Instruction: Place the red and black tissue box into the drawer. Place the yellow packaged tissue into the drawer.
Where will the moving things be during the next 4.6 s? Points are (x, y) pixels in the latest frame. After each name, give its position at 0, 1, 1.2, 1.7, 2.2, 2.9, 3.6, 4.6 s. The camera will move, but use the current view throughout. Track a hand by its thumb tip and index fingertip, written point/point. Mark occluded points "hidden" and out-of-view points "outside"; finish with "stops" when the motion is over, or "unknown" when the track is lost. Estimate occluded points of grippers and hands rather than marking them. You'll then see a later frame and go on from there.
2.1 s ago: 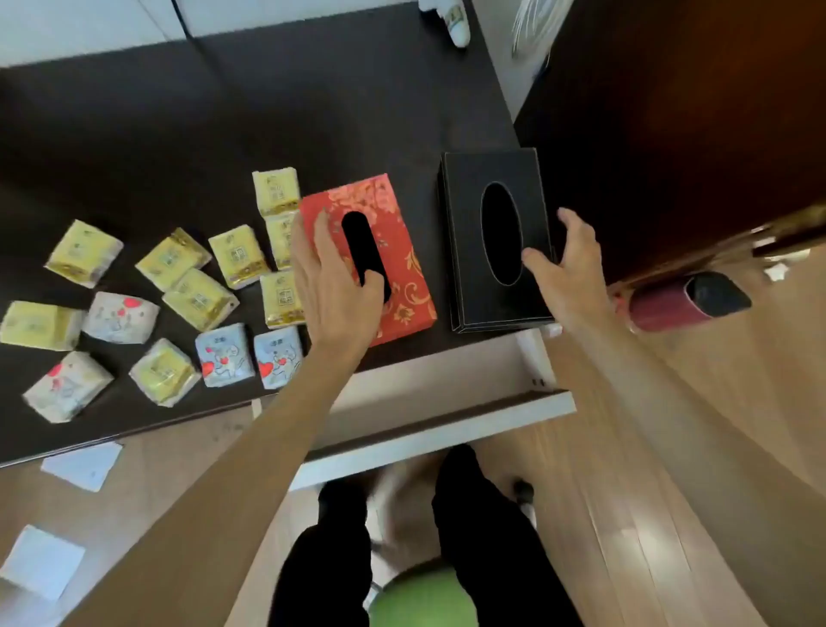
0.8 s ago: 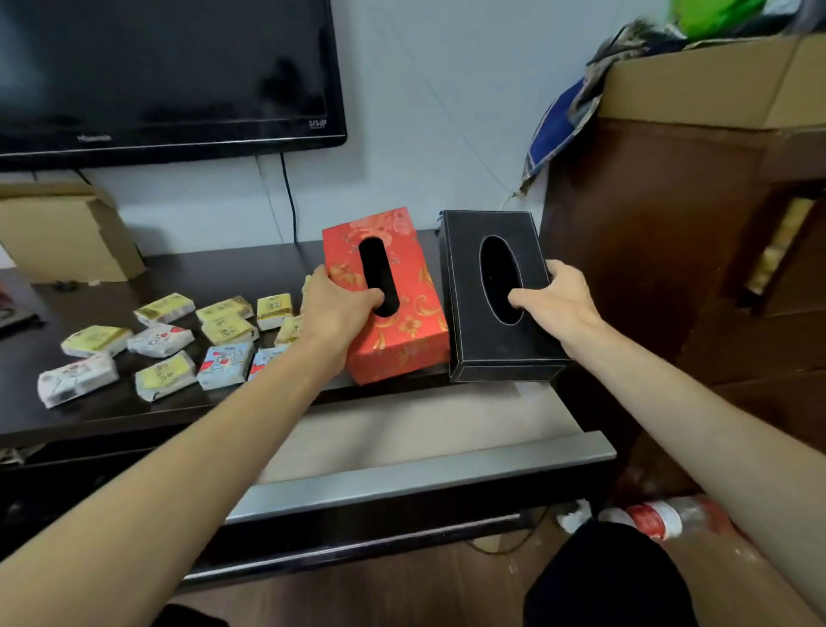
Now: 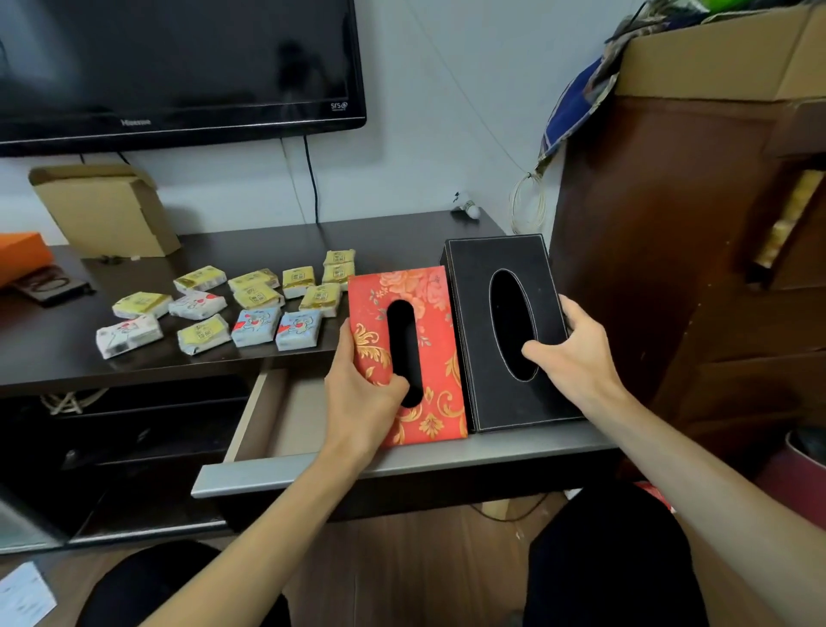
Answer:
red floral tissue box: (407, 354) (425, 454) (424, 459) (421, 460) (435, 466) (445, 483) (401, 471) (401, 471)
black leather tissue box: (514, 330) (537, 441) (531, 450) (542, 460) (553, 460) (555, 462) (473, 408) (473, 408)
yellow tissue pack: (338, 274) (338, 274) (338, 274) (338, 274) (338, 274) (338, 274) (338, 274) (365, 277)
drawer with silver front: (407, 433) (428, 494) stops
left hand: (402, 382)/(380, 322) (417, 459)/(398, 419) (414, 464)/(396, 425) (416, 409)/(408, 379) (426, 402)/(415, 385) (430, 418)/(425, 396) (255, 296)/(266, 291) (310, 284)/(305, 259)
right hand: (528, 353)/(533, 307) (541, 443)/(557, 369) (535, 444)/(543, 382) (516, 411)/(499, 366) (532, 420)/(512, 366) (521, 397)/(505, 374) (350, 303)/(332, 295) (353, 286)/(366, 274)

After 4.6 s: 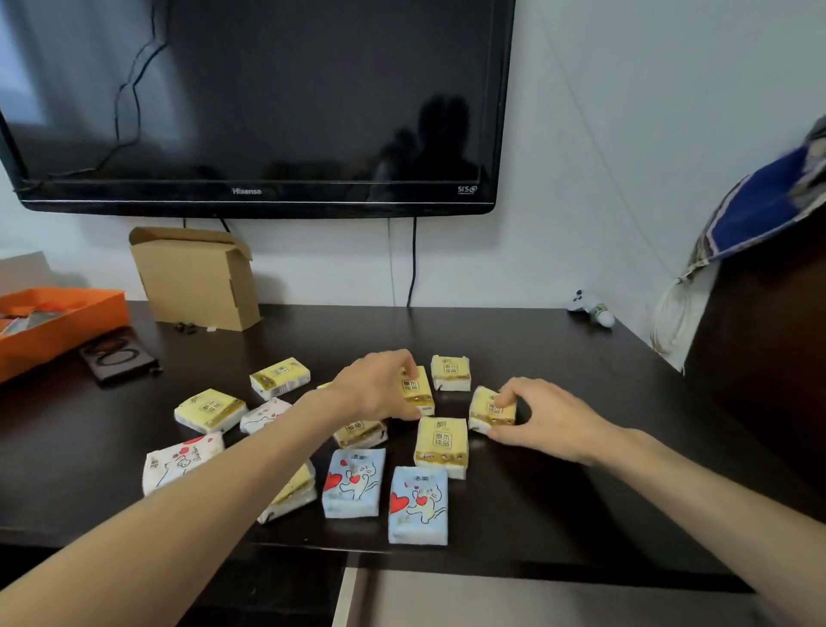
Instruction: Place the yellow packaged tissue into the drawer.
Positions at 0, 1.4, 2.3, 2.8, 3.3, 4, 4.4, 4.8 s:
yellow tissue pack: (416, 390) outside outside stops
yellow tissue pack: (492, 408) outside outside stops
yellow tissue pack: (347, 395) (347, 395) (347, 395) (358, 389) (398, 384) (465, 442) (471, 466) outside
yellow tissue pack: (441, 446) (441, 446) (441, 446) (442, 444) (492, 427) (547, 482) (552, 515) outside
left hand: (421, 413)/(416, 374) outside outside (355, 391)/(352, 378) (403, 381)/(400, 379) (483, 480)/(471, 419) (475, 515)/(487, 432) outside
right hand: (486, 431)/(498, 409) outside outside/(480, 625) (447, 467)/(439, 440) (495, 448)/(496, 438) (546, 523)/(536, 451) (543, 565)/(534, 470) outside

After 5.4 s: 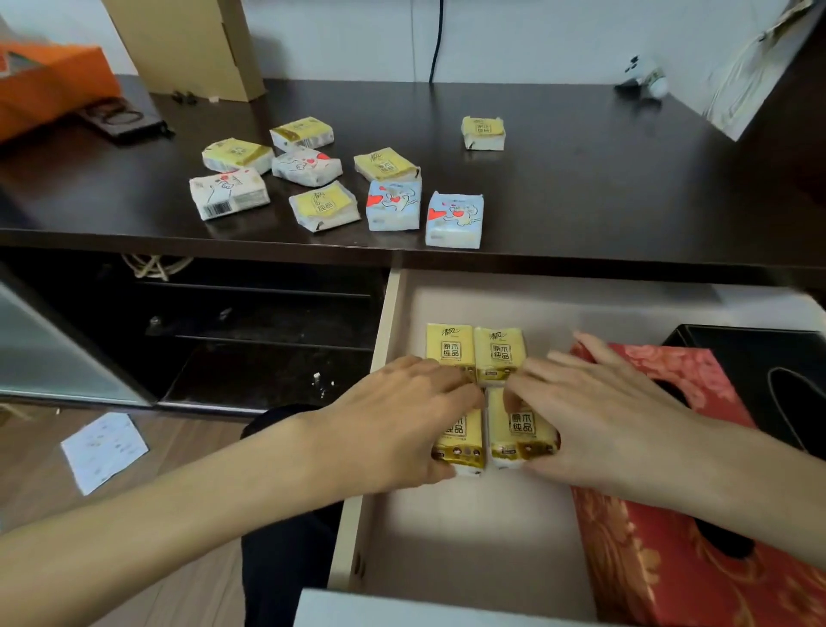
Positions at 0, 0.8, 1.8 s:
yellow tissue pack: (458, 437) (457, 419) (458, 420)
left hand: (461, 468)/(478, 401) (462, 438)/(455, 362) (416, 150)/(411, 162)
right hand: (506, 463)/(504, 407) (499, 448)/(506, 377) (507, 165)/(497, 170)

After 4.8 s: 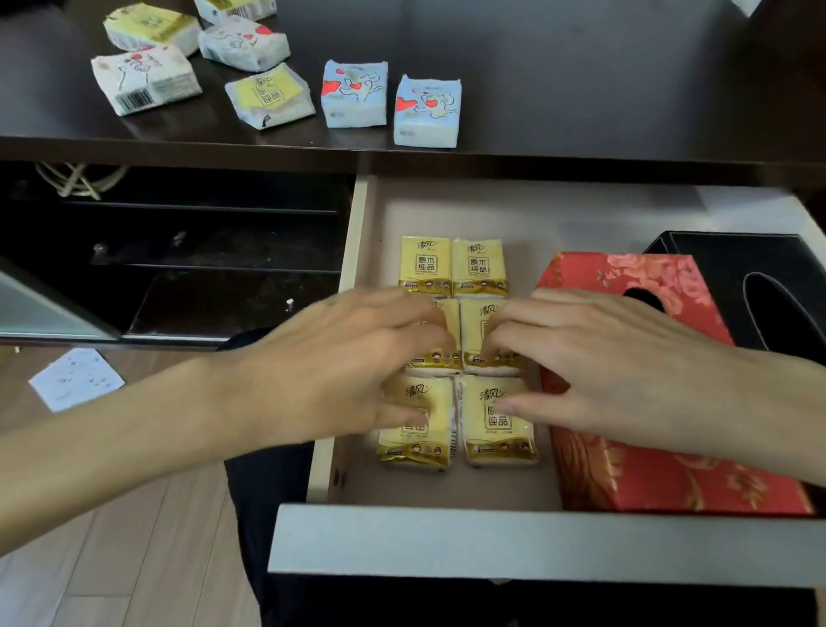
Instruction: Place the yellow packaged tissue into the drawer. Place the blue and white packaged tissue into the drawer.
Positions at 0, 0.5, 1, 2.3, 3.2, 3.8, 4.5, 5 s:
yellow tissue pack: (418, 421) (431, 418) (438, 423) stops
blue cartoon tissue pack: (354, 93) (354, 93) (354, 93) (354, 93) (392, 96) (442, 257) (447, 266) (445, 259)
blue cartoon tissue pack: (427, 111) (427, 111) (427, 111) (427, 111) (486, 99) (507, 258) (499, 267) (500, 260)
left hand: (427, 428)/(451, 343) (444, 414)/(454, 328) (438, 379)/(451, 259) (316, 110)/(322, 96) (413, 132)/(411, 55) (454, 290)/(469, 218) (463, 305)/(471, 218) (272, 67)/(272, 55)
right hand: (486, 407)/(487, 362) (480, 419)/(486, 349) (466, 328)/(472, 267) (426, 92)/(422, 113) (469, 159)/(474, 72) (499, 298)/(494, 228) (484, 309)/(472, 220) (362, 69)/(360, 68)

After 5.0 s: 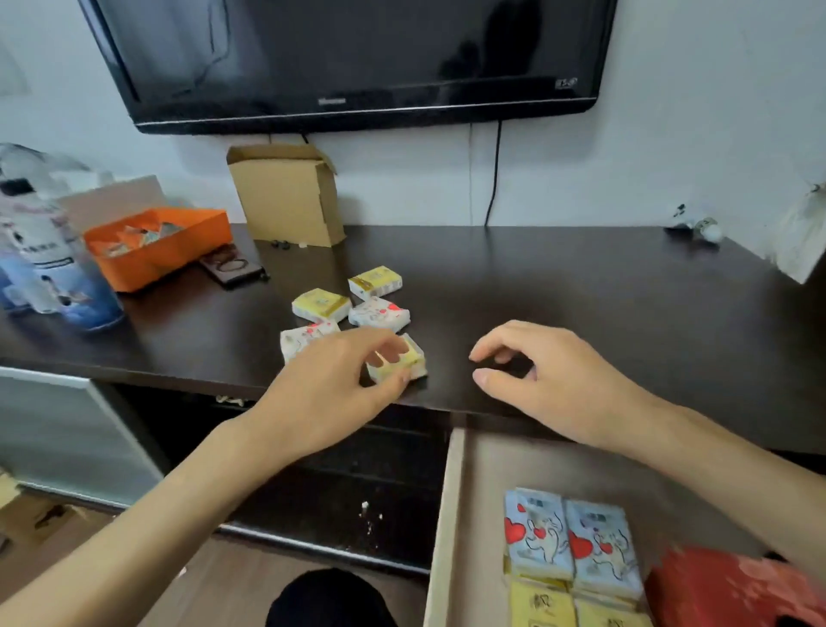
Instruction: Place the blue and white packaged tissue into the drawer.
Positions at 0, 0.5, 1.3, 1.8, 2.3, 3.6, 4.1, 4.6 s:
yellow tissue pack: (321, 305) (334, 304) (386, 281) (516, 369) (539, 374) (543, 588) (547, 402) (540, 379)
yellow tissue pack: (374, 282) (374, 282) (437, 286) (587, 356) (612, 379) (634, 592) (620, 352) (609, 373)
left hand: (410, 368)/(409, 352) (335, 293)/(315, 277) (391, 295)/(376, 264) (527, 390)/(518, 339) (559, 412)/(540, 340) outside/(588, 546) (570, 459)/(573, 367) (558, 417)/(554, 350)
right hand: (475, 370)/(472, 363) (380, 276)/(383, 267) (409, 281)/(431, 278) (554, 339)/(601, 345) (629, 402)/(596, 363) outside/(626, 562) (624, 363)/(647, 365) (620, 371)/(650, 372)

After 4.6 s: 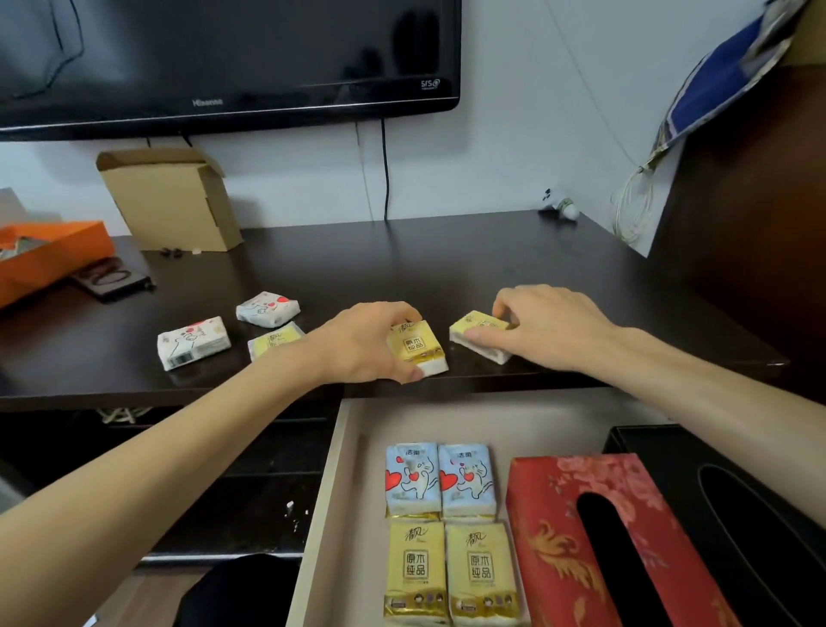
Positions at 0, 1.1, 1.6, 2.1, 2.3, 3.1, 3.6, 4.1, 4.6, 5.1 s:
yellow tissue pack: (417, 346) (415, 533) (416, 555) (418, 553) (420, 542) stops
yellow tissue pack: (481, 335) (486, 522) (480, 549) (484, 549) (485, 540) stops
white cartoon tissue pack: (194, 343) (194, 343) (194, 343) (194, 343) (194, 343) (203, 333) (288, 303) (394, 342) (395, 360) (429, 583)
white cartoon tissue pack: (267, 309) (267, 309) (267, 309) (267, 309) (267, 309) (268, 308) (390, 301) (448, 336) (450, 350) (512, 601)
left hand: (423, 373)/(421, 318) (420, 598)/(443, 486) (421, 619)/(440, 530) (422, 624)/(438, 522) (395, 576)/(401, 479) (181, 346)/(197, 333) (300, 301)/(281, 302) (409, 370)/(410, 304) (388, 391)/(400, 318) (391, 609)/(401, 573)
right hand: (470, 327)/(501, 326) (487, 592)/(469, 481) (467, 614)/(480, 536) (452, 607)/(463, 510) (400, 461)/(415, 447) (274, 317)/(277, 304) (390, 321)/(393, 284) (440, 374)/(444, 306) (448, 381)/(434, 323) outside/(449, 544)

